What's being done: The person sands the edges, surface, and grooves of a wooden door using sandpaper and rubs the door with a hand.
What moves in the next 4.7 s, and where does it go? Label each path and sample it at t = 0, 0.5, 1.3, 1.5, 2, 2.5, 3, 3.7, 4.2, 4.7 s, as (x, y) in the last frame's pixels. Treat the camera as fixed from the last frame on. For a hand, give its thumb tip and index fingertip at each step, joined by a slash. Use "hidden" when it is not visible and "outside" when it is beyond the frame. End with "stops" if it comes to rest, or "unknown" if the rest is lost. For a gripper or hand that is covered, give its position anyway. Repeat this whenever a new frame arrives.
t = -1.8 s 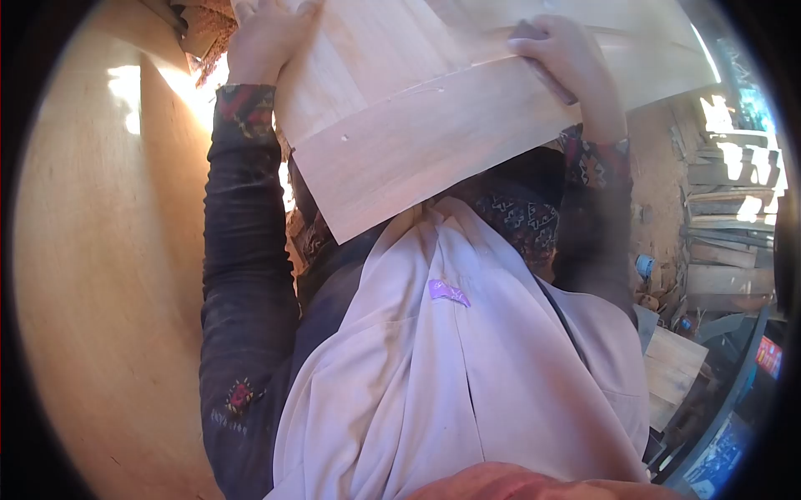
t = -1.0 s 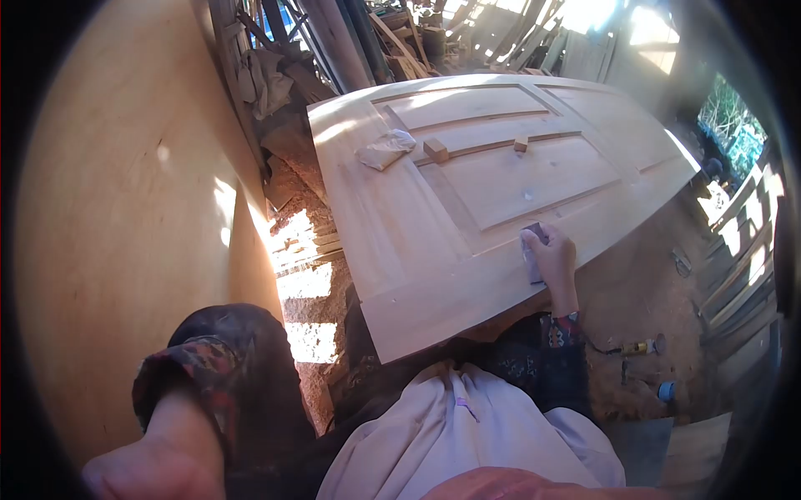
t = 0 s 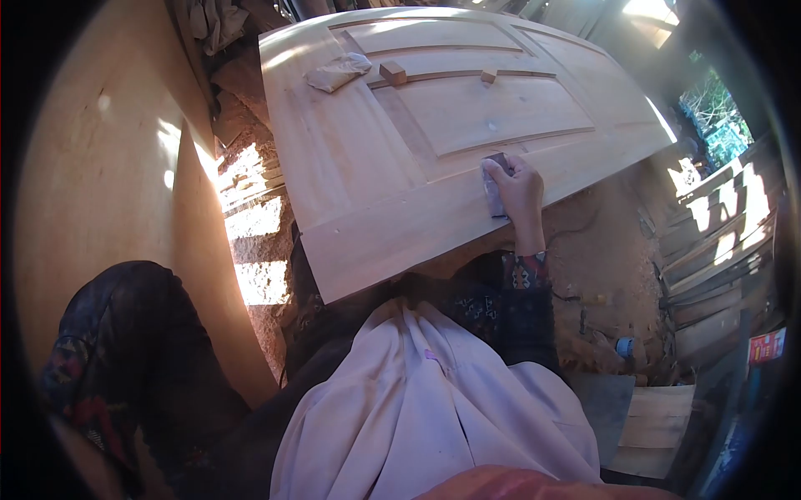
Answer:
left hand: (387, 222)/(397, 197) (399, 204)/(404, 184) (405, 168)/(408, 156) (406, 164)/(407, 152) (398, 192)/(402, 172) (185, 327)/(259, 182) (357, 153)/(373, 109) (415, 216)/(413, 170) (384, 239)/(364, 189) (410, 263)/(386, 205)

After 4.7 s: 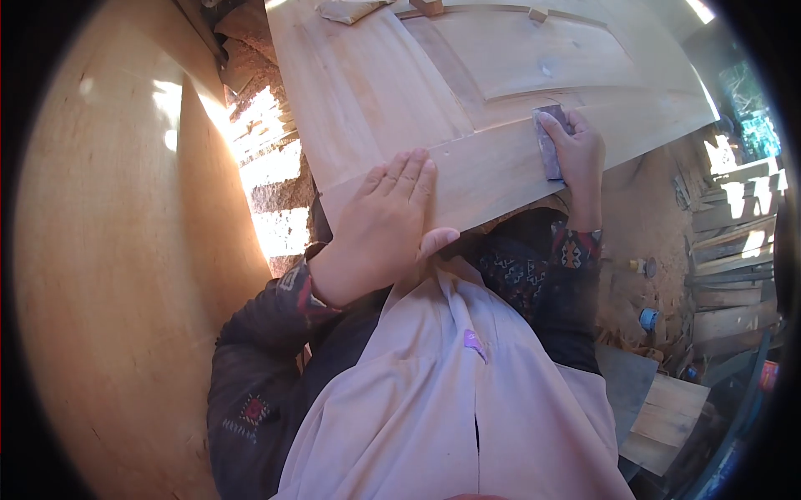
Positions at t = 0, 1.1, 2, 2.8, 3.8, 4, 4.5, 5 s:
left hand: (453, 233)/(424, 160) (465, 171)/(472, 117) (369, 68)/(355, 46) (331, 68)/(381, 60) (449, 168)/(483, 157) (451, 173)/(480, 161) (440, 154)/(490, 162) (404, 135)/(404, 136)
right hand: (543, 114)/(548, 121) (544, 115)/(550, 119) (442, 152)/(454, 117) (477, 155)/(483, 152) (493, 168)/(498, 162) (489, 167)/(499, 166) (508, 165)/(514, 164) (542, 138)/(560, 126)

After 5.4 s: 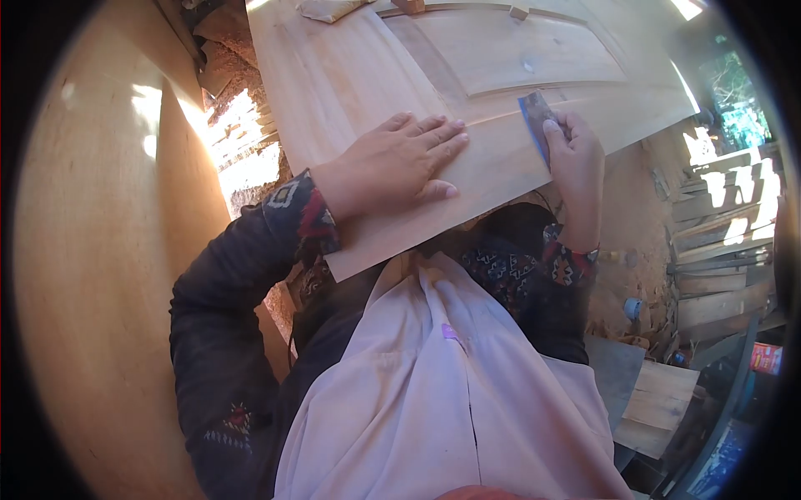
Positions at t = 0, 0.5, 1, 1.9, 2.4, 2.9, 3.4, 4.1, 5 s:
folded purple-gray sandpaper: (541, 127) (474, 158) (425, 120) (449, 155) (440, 120) (440, 144) (437, 122) (415, 158) (439, 121)
left hand: (450, 189)/(461, 135) (316, 30)/(274, 20) (314, 33)/(279, 23) (315, 34)/(271, 32) (317, 36)/(274, 37) (317, 37)/(273, 32) (314, 37)/(269, 36) stops
right hand: (541, 122)/(543, 116) (477, 172)/(475, 140) (434, 135)/(439, 131) (443, 160)/(450, 157) (439, 143)/(445, 138) (438, 166)/(445, 158) (439, 149)/(443, 139) (418, 177)/(421, 173) (440, 145)/(442, 140)

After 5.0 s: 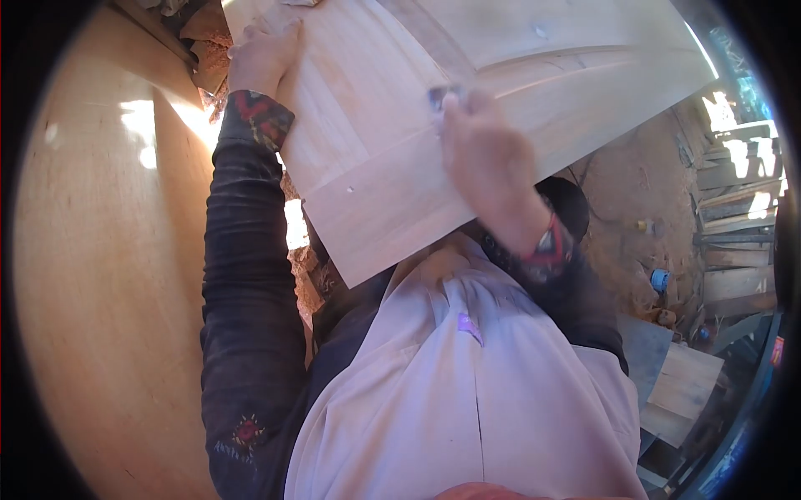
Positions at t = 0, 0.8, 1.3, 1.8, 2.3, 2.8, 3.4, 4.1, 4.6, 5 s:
folded purple-gray sandpaper: (446, 100) (415, 141) (411, 145) (422, 142) (543, 70) (572, 85) (576, 87) (575, 88) (573, 89) (570, 83)
left hand: (297, 22)/(247, 31) (298, 19)/(249, 28) (296, 20)/(248, 27) (296, 19)/(247, 29) (299, 21)/(251, 25) (467, 174)/(462, 99) (485, 166)/(457, 93) (491, 200)/(486, 123) (494, 201)/(484, 124) (492, 209)/(488, 126)
right hand: (450, 125)/(453, 120) (418, 158)/(428, 151) (422, 157)/(425, 152) (420, 161)/(430, 158) (542, 73)/(545, 79) (569, 85)/(573, 78) (573, 84)/(577, 79) (565, 93)/(577, 82) stops

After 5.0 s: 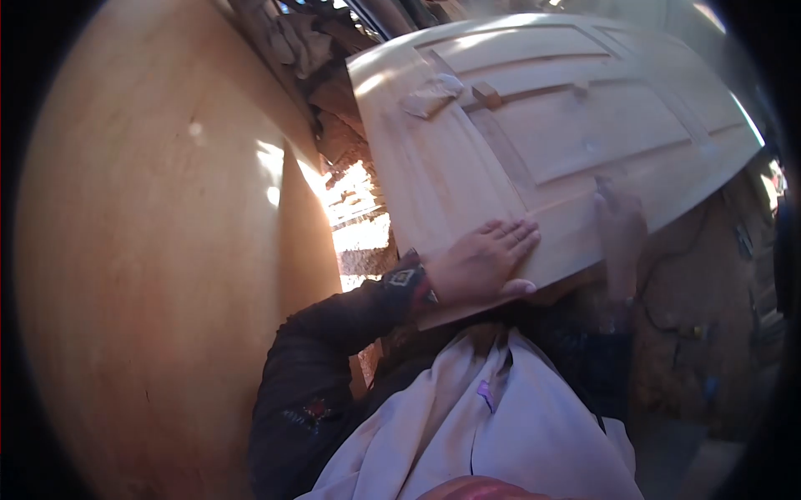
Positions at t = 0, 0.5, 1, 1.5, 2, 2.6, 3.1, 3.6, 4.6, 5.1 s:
folded purple-gray sandpaper: (606, 192) (607, 195) (608, 196) (609, 197) (509, 206) (503, 214) (510, 208) (510, 206) (510, 206) (488, 245)
left hand: (530, 287)/(534, 229) (517, 263)/(509, 210) (461, 267)/(444, 216) (501, 289)/(508, 237) (423, 169)/(389, 151) stops
right hand: (601, 200)/(613, 191) (599, 197)/(611, 187) (599, 197)/(611, 187) (603, 196)/(612, 188) (514, 227)/(517, 223) (499, 238)/(503, 240) (511, 234)/(518, 231) (509, 225)/(515, 224) (510, 231)/(514, 227) (487, 264)/(493, 263)

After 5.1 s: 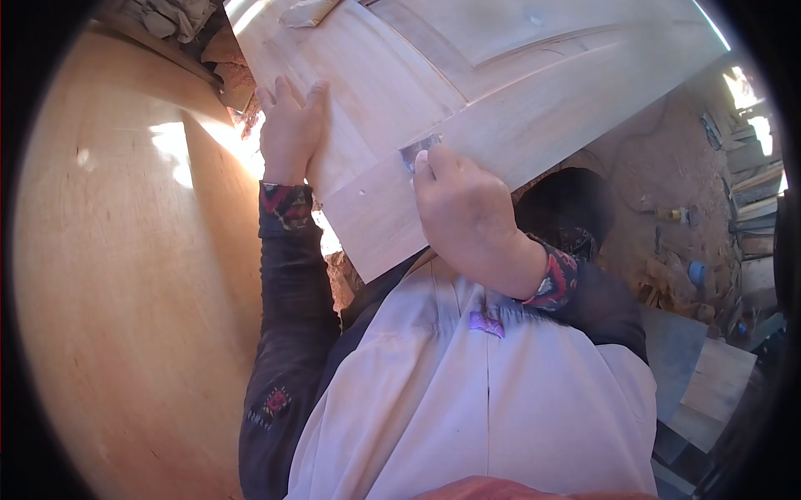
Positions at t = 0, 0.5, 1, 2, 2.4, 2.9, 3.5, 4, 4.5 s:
folded purple-gray sandpaper: (421, 154) (433, 106) (426, 125) (429, 130) (446, 93) (420, 149) (408, 144) (430, 105) (441, 95)
right hand: (425, 179)/(433, 176) (440, 129)/(445, 132) (442, 146)/(445, 144) (441, 146)/(447, 145) (452, 110)/(457, 109) (432, 162)/(434, 155) (420, 154)/(426, 149) (436, 125)/(442, 119) (442, 122)/(444, 118)

